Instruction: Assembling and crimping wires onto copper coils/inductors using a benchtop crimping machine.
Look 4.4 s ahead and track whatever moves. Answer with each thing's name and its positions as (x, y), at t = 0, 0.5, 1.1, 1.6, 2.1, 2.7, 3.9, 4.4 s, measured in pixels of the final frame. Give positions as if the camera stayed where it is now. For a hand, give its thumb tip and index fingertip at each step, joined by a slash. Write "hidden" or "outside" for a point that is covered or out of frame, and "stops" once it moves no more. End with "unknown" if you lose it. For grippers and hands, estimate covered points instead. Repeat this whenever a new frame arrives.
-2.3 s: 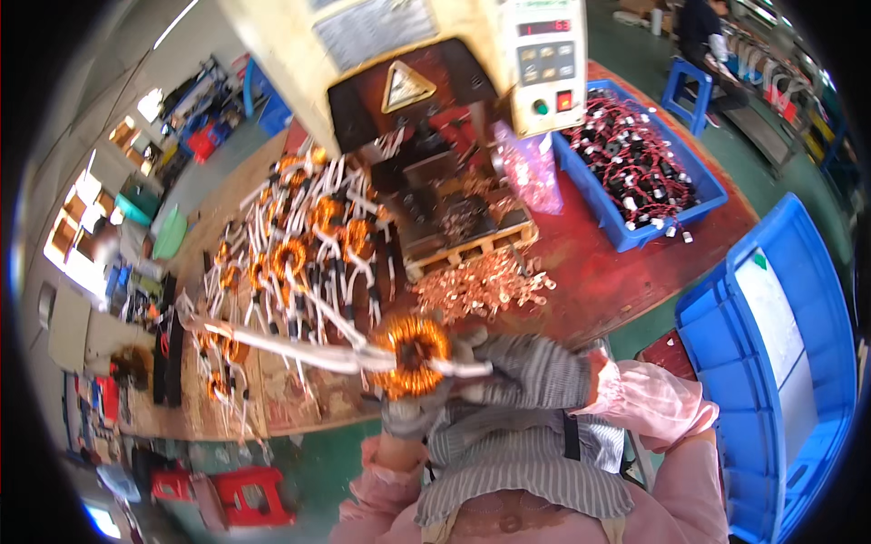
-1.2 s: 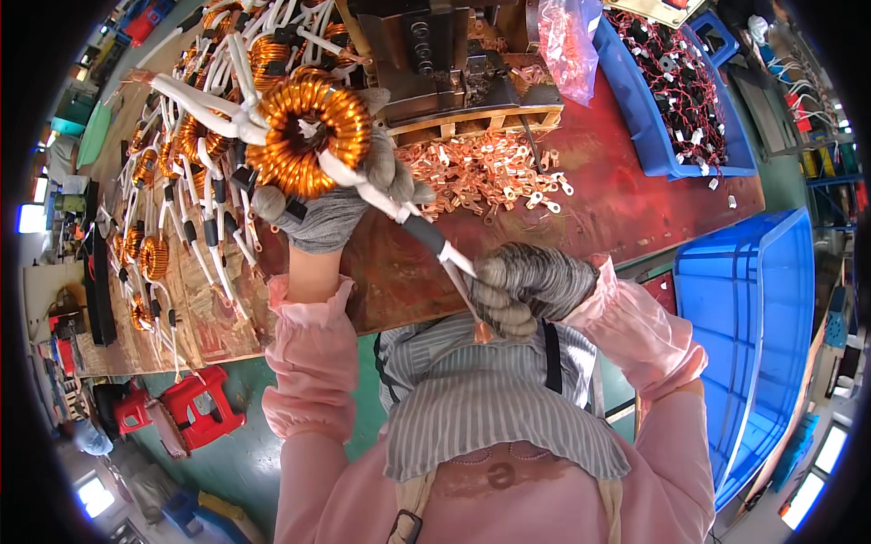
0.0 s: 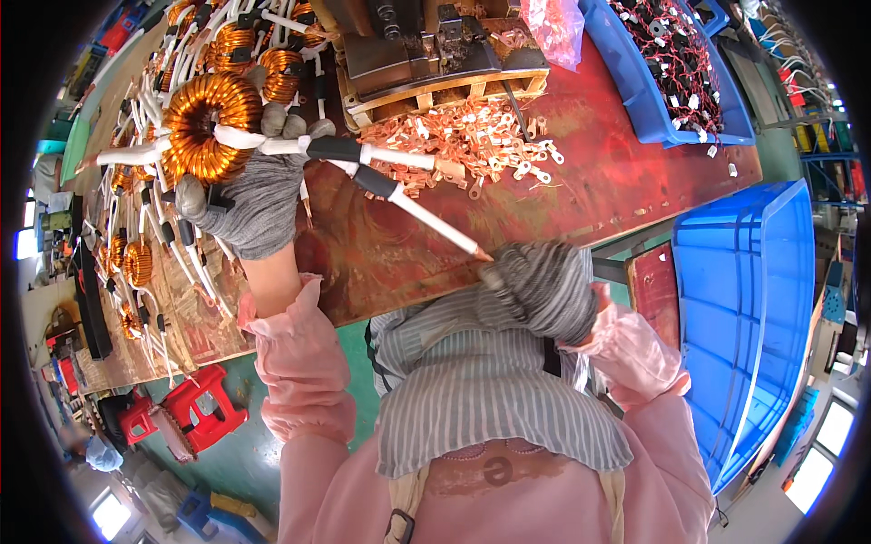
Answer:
copper ring terminal lug: hidden hidden (468, 129) (432, 126) (435, 125) (440, 103) (427, 40) (415, 50)
left hand: (169, 208)/(246, 83) (184, 186)/(241, 96) (168, 199)/(218, 99) (175, 182)/(227, 95) (180, 179)/(233, 92) (180, 181)/(237, 98) (192, 161)/(241, 99) (193, 156)/(241, 103)
right hand: (486, 273)/(505, 269) (463, 192)/(463, 169) (483, 144)/(478, 134) (465, 124)/(458, 121) (471, 128)/(464, 122) (466, 111)/(457, 99) (446, 33)/(439, 27) (453, 25)/(449, 22)

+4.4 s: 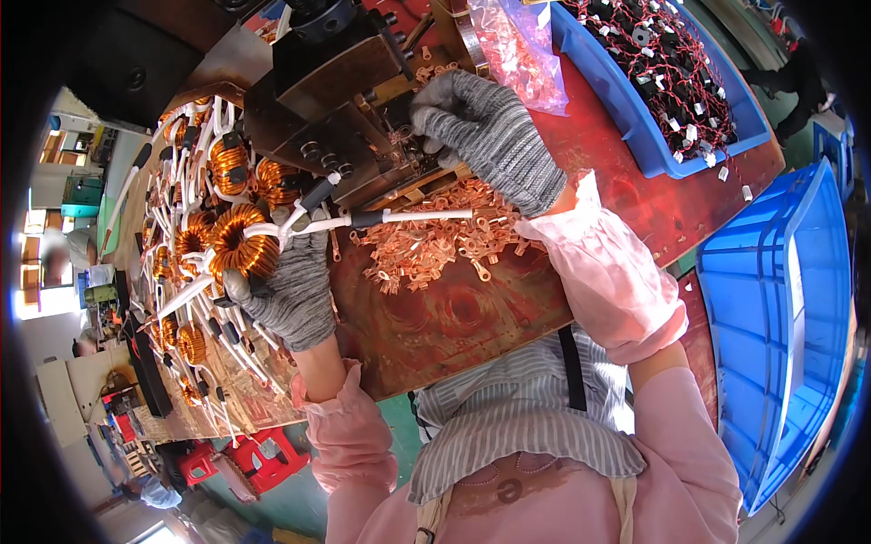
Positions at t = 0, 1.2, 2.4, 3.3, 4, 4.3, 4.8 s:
copper toroidal coil with white leads: (244, 243) (220, 279) (189, 299) stops
copper ring terminal lug: (399, 137) (423, 259) (371, 256) (356, 236) (342, 240) (345, 242) (343, 262)
copper ring terminal lug: hidden hidden hidden hidden (448, 216) (443, 224) (448, 234)
left hand: (223, 281)/(253, 219) (215, 339)/(234, 213) (206, 359)/(197, 262) (205, 345)/(188, 259) (207, 348)/(197, 256) (204, 347)/(195, 258) (209, 354)/(206, 263)
right hand: (420, 117)/(417, 110) (474, 269)/(500, 251) (483, 204)/(475, 214) (426, 228)/(424, 209) (474, 222)/(461, 205) (467, 225)/(451, 212) (466, 221)/(451, 212)

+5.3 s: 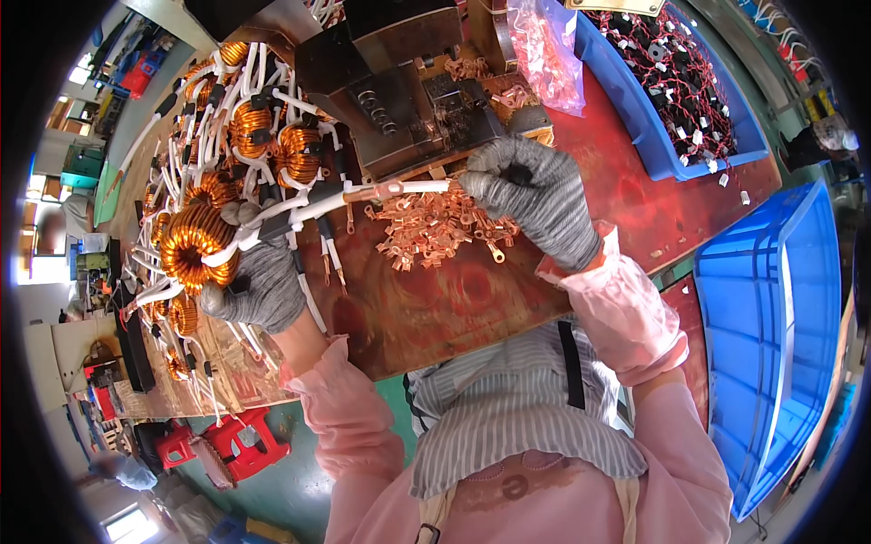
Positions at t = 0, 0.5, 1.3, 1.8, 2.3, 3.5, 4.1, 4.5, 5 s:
copper toroidal coil with white leads: (199, 248) (198, 254) (193, 256) (190, 260) (191, 258) (188, 267) (187, 266) (183, 330) (147, 167)
copper ring terminal lug: (381, 190) (380, 207) (357, 180) (349, 170) (345, 173) (285, 242) (332, 291) (376, 332) hidden
copper ring terminal lug: (459, 184) (449, 147) (435, 125) (432, 115) (431, 114) (438, 167) (434, 263) (432, 356) hidden
left hand: (207, 310)/(206, 211) (217, 310)/(214, 223) (207, 306)/(207, 220) (207, 302)/(205, 224) (210, 307)/(201, 224) (201, 322)/(186, 245) (199, 305)/(198, 234) (177, 381)/(182, 294) (148, 165)/(164, 166)
right hand: (477, 180)/(477, 170) (464, 131)/(460, 131) (459, 108)/(449, 107) (449, 103)/(441, 100) (447, 109)/(442, 103) (517, 85)/(499, 94) (460, 274)/(464, 292) (468, 360)/(456, 347) (494, 309)/(495, 307)

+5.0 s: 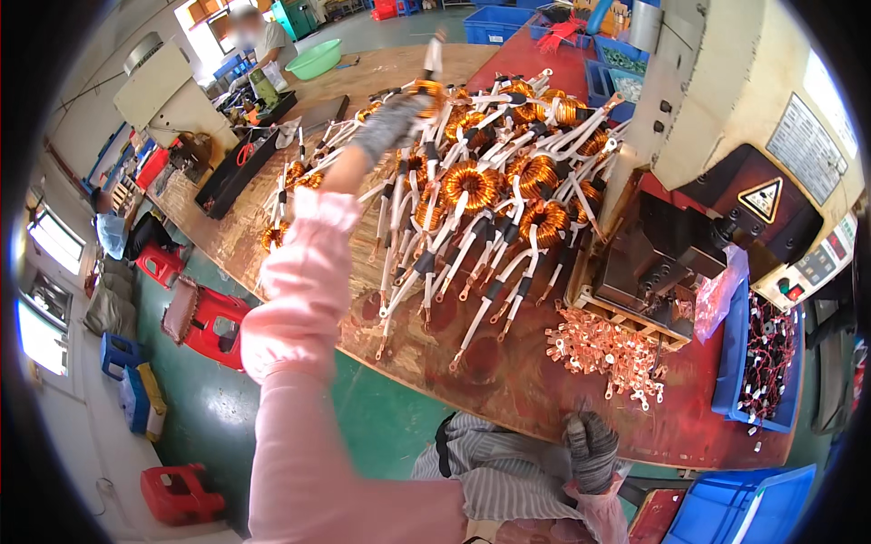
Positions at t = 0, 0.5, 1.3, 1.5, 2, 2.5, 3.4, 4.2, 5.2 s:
copper toroidal coil with white leads: (425, 99) (444, 109) (444, 109) (444, 109) (444, 109) hidden hidden hidden hidden
copper toroidal coil with white leads: hidden hidden (331, 213) (329, 225) (289, 317) (587, 379) (541, 355) (555, 303) (539, 288)
left hand: (432, 101)/(430, 112) (376, 148)/(361, 136) (327, 235)/(309, 199) (326, 250)/(310, 222) (319, 357)/(269, 328) (482, 438)/(454, 357) (509, 402)/(556, 312) (496, 297)/(552, 253) (456, 297)/(565, 243)
right hand: (571, 424)/(570, 424) (568, 431)/(569, 429) (561, 431)/(567, 426) (560, 431)/(566, 427) (484, 424)/(486, 390) (572, 400)/(586, 327) (570, 419)/(574, 399) (593, 424)/(580, 457) (591, 431)/(573, 461)

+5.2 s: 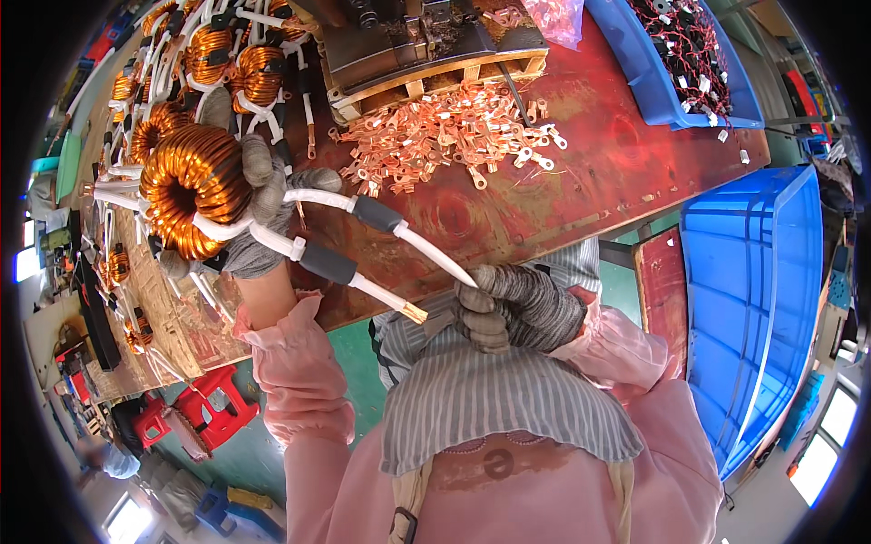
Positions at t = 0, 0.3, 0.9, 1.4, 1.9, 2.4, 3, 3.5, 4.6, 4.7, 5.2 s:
copper toroidal coil with white leads: (195, 189) (180, 190) (166, 190) (148, 198) (151, 194) (151, 188) (153, 189) (154, 187) (151, 197) stops
copper ring terminal lug: hidden hidden hidden hidden hidden hidden (459, 119) (446, 123) (430, 51) (427, 47) (413, 34)
left hand: (165, 282)/(231, 89) (161, 294)/(209, 93) (146, 298)/(186, 118) (128, 288)/(151, 152) (131, 275)/(159, 143) (133, 267)/(159, 145) (132, 266)/(165, 136) (133, 274)/(158, 141) (137, 280)/(148, 153) (137, 281)/(148, 156) (135, 265)/(138, 164)
right hand: (483, 252)/(492, 302) (490, 217)/(483, 221) (487, 130)/(493, 123) (479, 187)/(489, 166) (484, 184)/(485, 164) (488, 155)/(479, 135) (485, 127)/(469, 108) (482, 138)/(460, 117) (459, 48)/(445, 42) (458, 42)/(444, 37) (448, 23)/(435, 19)

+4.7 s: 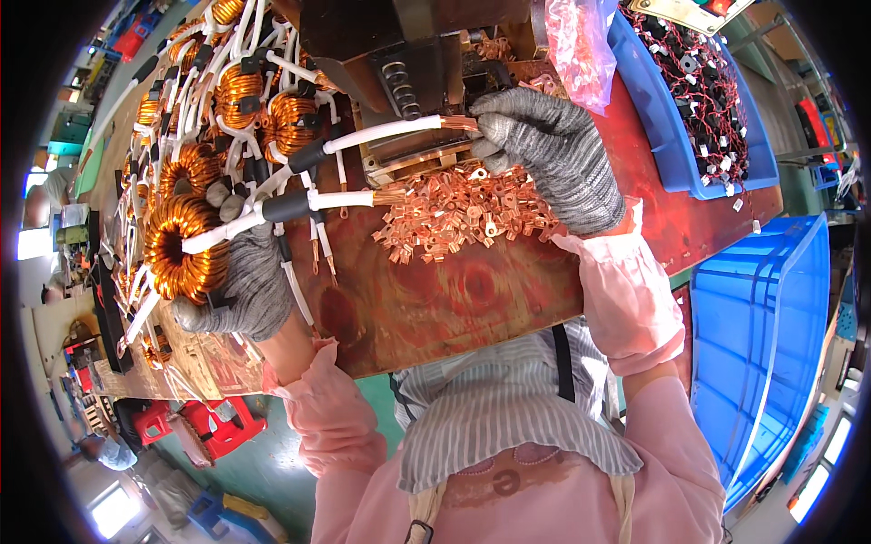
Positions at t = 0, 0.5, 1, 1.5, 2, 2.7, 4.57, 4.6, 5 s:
copper toroidal coil with white leads: (185, 246) (181, 252) (179, 253) (181, 252) (183, 252) (181, 251) (243, 210) (244, 211) (229, 209)
copper ring terminal lug: (465, 124) (453, 109) (455, 95) (450, 94) (434, 97) (468, 171) (515, 292) (515, 298) (515, 305)
left hand: (174, 328)/(182, 203) (175, 320)/(170, 207) (182, 323)/(162, 212) (180, 327)/(166, 213) (180, 332)/(163, 214) (174, 335)/(175, 204) (207, 284)/(245, 175) (205, 283)/(244, 175) (188, 271)/(230, 177)
right hand: (497, 124)/(482, 112) (488, 100)/(474, 91) (477, 87)/(466, 80) (472, 89)/(465, 80) (488, 76)/(486, 66) (560, 134)/(567, 107) (477, 215)/(475, 185) (475, 216)/(474, 185) (476, 214)/(469, 189)

